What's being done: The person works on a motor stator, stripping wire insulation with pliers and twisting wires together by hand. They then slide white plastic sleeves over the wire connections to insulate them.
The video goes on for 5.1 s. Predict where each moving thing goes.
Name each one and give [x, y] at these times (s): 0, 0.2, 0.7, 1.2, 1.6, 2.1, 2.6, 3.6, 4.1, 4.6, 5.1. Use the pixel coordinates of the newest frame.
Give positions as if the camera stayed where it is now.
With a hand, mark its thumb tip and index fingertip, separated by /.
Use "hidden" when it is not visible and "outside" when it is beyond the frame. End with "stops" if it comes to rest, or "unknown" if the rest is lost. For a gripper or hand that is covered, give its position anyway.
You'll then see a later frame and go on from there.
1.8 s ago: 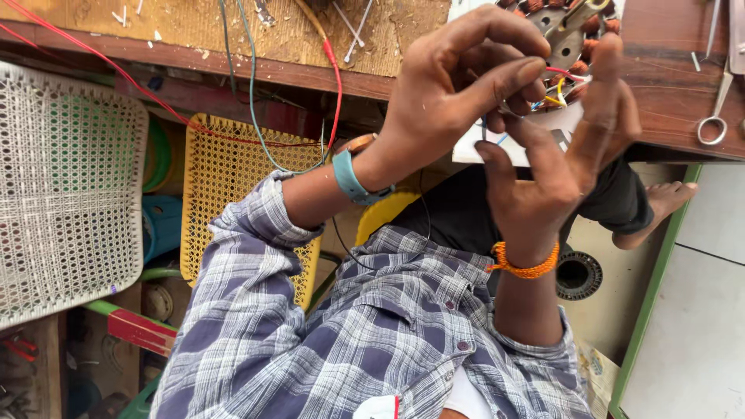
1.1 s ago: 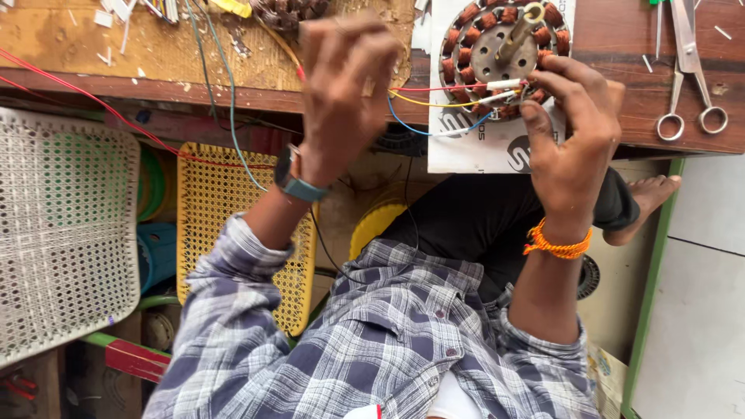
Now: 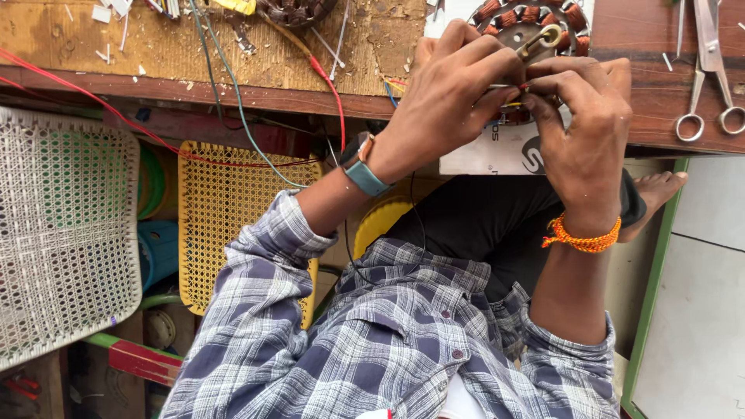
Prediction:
left hand: [507, 96]/[513, 76] [512, 94]/[518, 72] [508, 96]/[512, 75] [511, 91]/[512, 73] [515, 88]/[514, 68] [508, 81]/[505, 66] [502, 96]/[508, 50] [529, 52]/[508, 55] [518, 86]/[518, 73] [514, 85]/[504, 81] [515, 111]/[505, 91]
right hand: [530, 96]/[532, 89] [523, 97]/[526, 91] [513, 101]/[532, 81] [524, 85]/[536, 79] [547, 82]/[545, 59] [521, 87]/[529, 72] [517, 83]/[529, 73] [513, 94]/[517, 91] [536, 81]/[541, 75] [528, 96]/[540, 89] [531, 103]/[538, 96]

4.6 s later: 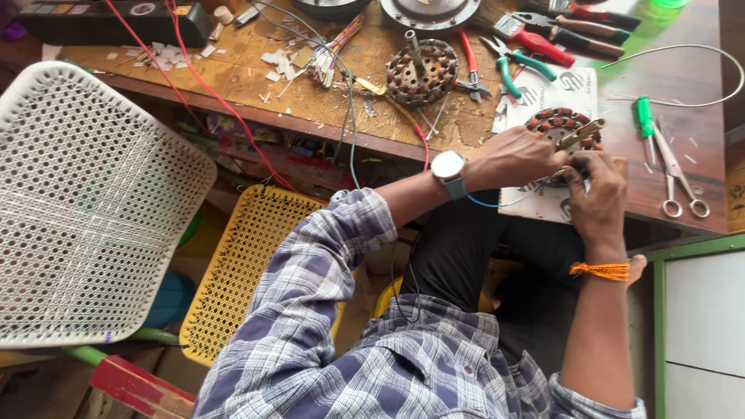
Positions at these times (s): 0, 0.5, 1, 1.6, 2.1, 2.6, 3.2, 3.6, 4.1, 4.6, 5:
copper-wound motor stator with lead wires: [562, 140] [562, 136] [577, 132] [581, 134] [577, 124] [577, 126] [584, 127] [588, 123] [578, 130] [574, 135] [579, 136]
white sleeve on red wire: hidden hidden hidden [571, 161] [574, 149] [572, 153] [587, 152] [588, 137] stops
left hand: [552, 158]/[545, 155] [553, 172]/[546, 159] [566, 162]/[558, 157] [568, 162]/[562, 162] [569, 156]/[555, 149] [568, 148]/[562, 154] [573, 162]/[568, 153] [583, 147]/[580, 126] [569, 170]/[564, 155] [566, 164]/[570, 147] [560, 161]/[576, 146]
right hand: [562, 166]/[570, 163] [565, 168]/[570, 164] [581, 159]/[585, 153] [578, 167]/[587, 162] [576, 155]/[587, 147] [575, 156]/[586, 147] [624, 146]/[625, 142] [609, 168]/[612, 159] [601, 167]/[604, 148] [575, 175]/[585, 166] [575, 172]/[583, 167]

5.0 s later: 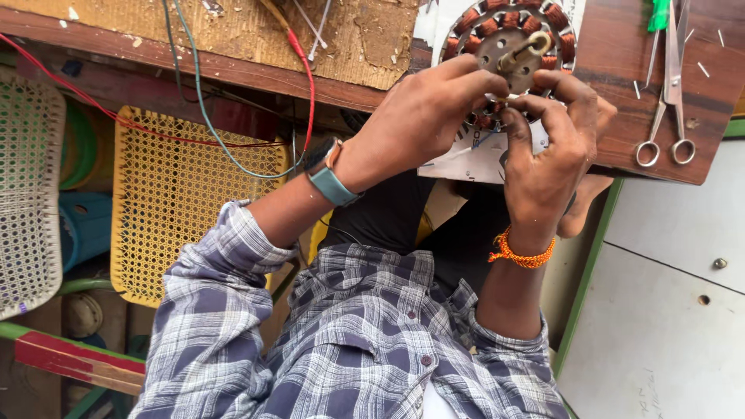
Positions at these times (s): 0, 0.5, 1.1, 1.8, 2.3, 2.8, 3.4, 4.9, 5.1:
copper-wound motor stator with lead wires: [509, 61] [509, 52] [515, 49] [520, 47] [519, 46] [525, 48] [521, 54] [520, 49] [518, 47]
white sleeve on yellow wire: [481, 105] [486, 96] [492, 85] [476, 97] [484, 98] [485, 100] [486, 103] [495, 97] [495, 97]
white sleeve on blue wire: [452, 156] [452, 156] [452, 156] [452, 156] [452, 156] hidden hidden [452, 114] [428, 123]
left hand: [480, 105]/[501, 84] [484, 97]/[488, 75] [478, 100]/[486, 79] [470, 105]/[470, 85] [478, 100]/[477, 87] [507, 95]/[509, 74] [440, 124]/[448, 106] [467, 121]/[471, 97] [465, 117]/[463, 98]
right hand: [501, 113]/[512, 108] [490, 108]/[501, 100] [492, 98]/[506, 84] [485, 102]/[495, 94] [493, 101]/[500, 93] [511, 104]/[527, 92] [475, 124]/[482, 113] [469, 116]/[483, 113] [470, 118]/[481, 113]

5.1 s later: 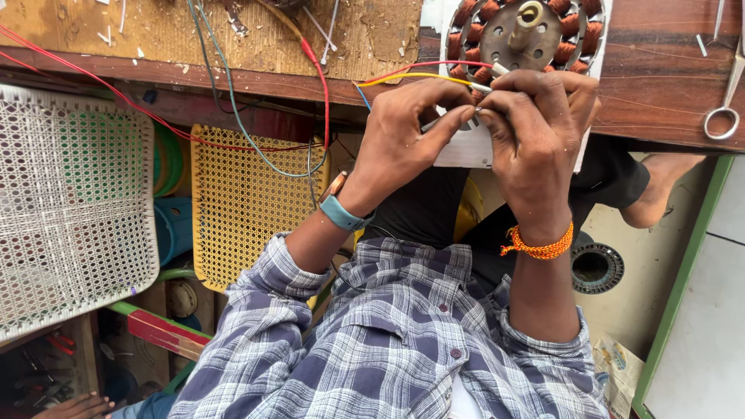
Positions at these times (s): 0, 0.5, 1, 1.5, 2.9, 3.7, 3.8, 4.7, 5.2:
white sleeve on yellow wire: [481, 87] [481, 87] [481, 87] [481, 87] [481, 87] [481, 87] [481, 87] [514, 90] [512, 91]
white sleeve on blue wire: [432, 123] [435, 123] [439, 123] hidden [459, 127] [492, 115] hidden hidden hidden
left hand: [470, 114]/[468, 94] [475, 114]/[474, 95] [476, 117]/[475, 99] [469, 122]/[479, 104] [472, 137]/[464, 117] [480, 123]/[479, 109] [489, 115]/[493, 96] [489, 118]/[507, 96] [521, 116]/[524, 82]
right hand: [479, 114]/[490, 108] [482, 116]/[493, 105] [478, 116]/[493, 106] [475, 117]/[493, 106] [483, 119]/[492, 113] [499, 126]/[519, 105] [531, 108]/[548, 91] [549, 104]/[555, 101] [559, 99]/[563, 96]

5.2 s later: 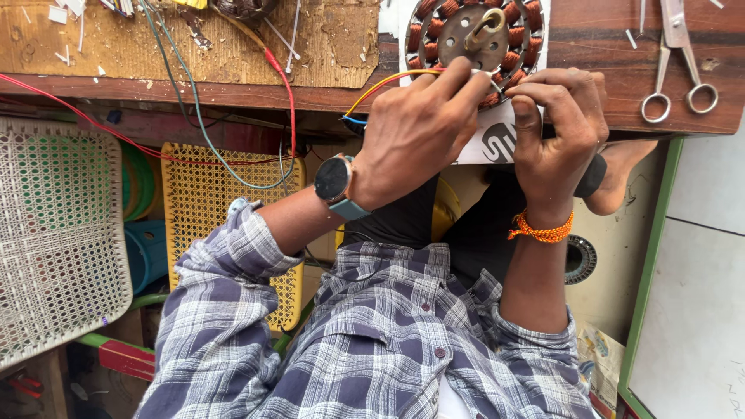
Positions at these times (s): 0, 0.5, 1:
left hand: [478, 113]/[476, 81] [438, 127]/[426, 116] [439, 123]/[436, 97]

